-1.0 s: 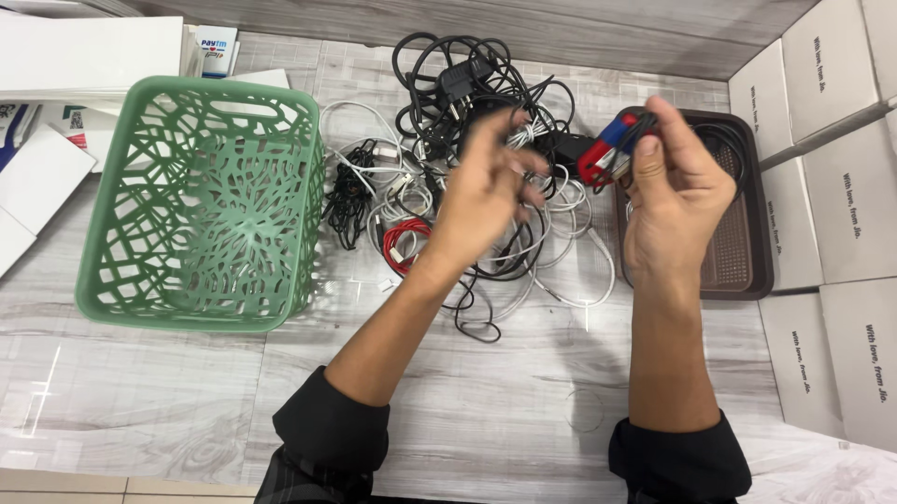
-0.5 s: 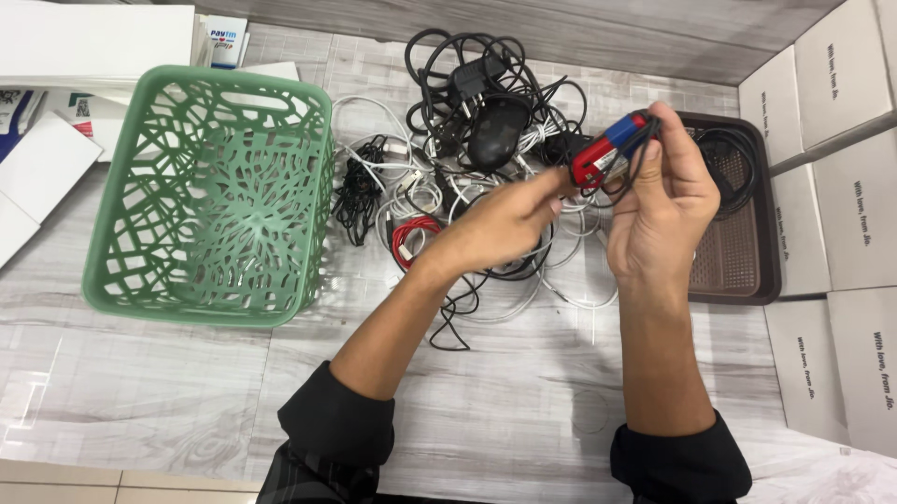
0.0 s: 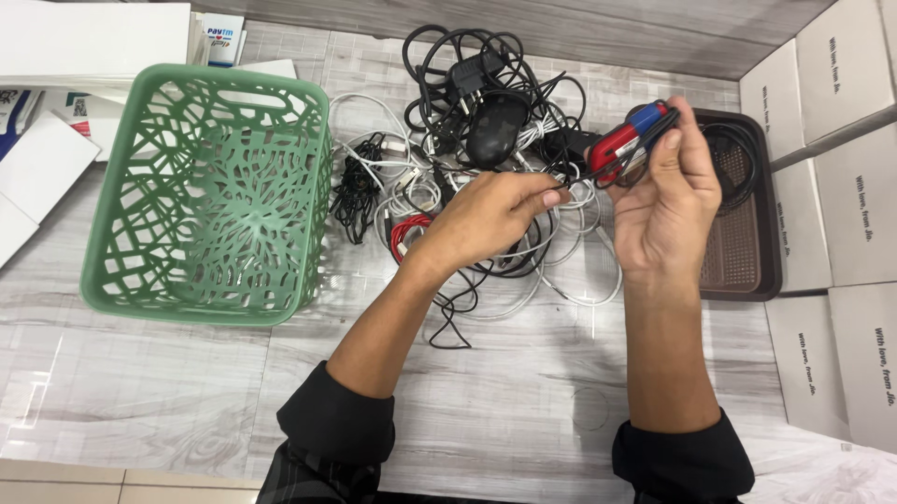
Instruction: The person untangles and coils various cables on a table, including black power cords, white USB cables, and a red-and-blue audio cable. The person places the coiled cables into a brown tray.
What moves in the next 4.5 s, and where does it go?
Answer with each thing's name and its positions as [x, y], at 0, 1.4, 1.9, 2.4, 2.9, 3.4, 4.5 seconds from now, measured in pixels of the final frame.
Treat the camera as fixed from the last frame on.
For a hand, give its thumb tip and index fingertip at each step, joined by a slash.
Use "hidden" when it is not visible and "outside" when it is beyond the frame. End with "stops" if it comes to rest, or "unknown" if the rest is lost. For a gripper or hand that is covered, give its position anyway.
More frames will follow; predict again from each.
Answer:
red-and-blue device with black cable: [628, 140] [552, 169] [578, 142] [614, 143] [573, 186] [553, 186] [591, 189]
left hand: [563, 200]/[558, 207] [530, 162]/[539, 126] [572, 182]/[567, 167] [588, 215]/[568, 206] [532, 180]/[531, 159] [532, 172]/[533, 147] [522, 191]/[531, 179]
right hand: [677, 134]/[674, 100] [548, 176]/[548, 143] [588, 156]/[601, 124] [663, 140]/[660, 108] [590, 171]/[588, 139] [544, 200]/[541, 159] [613, 171]/[610, 141]

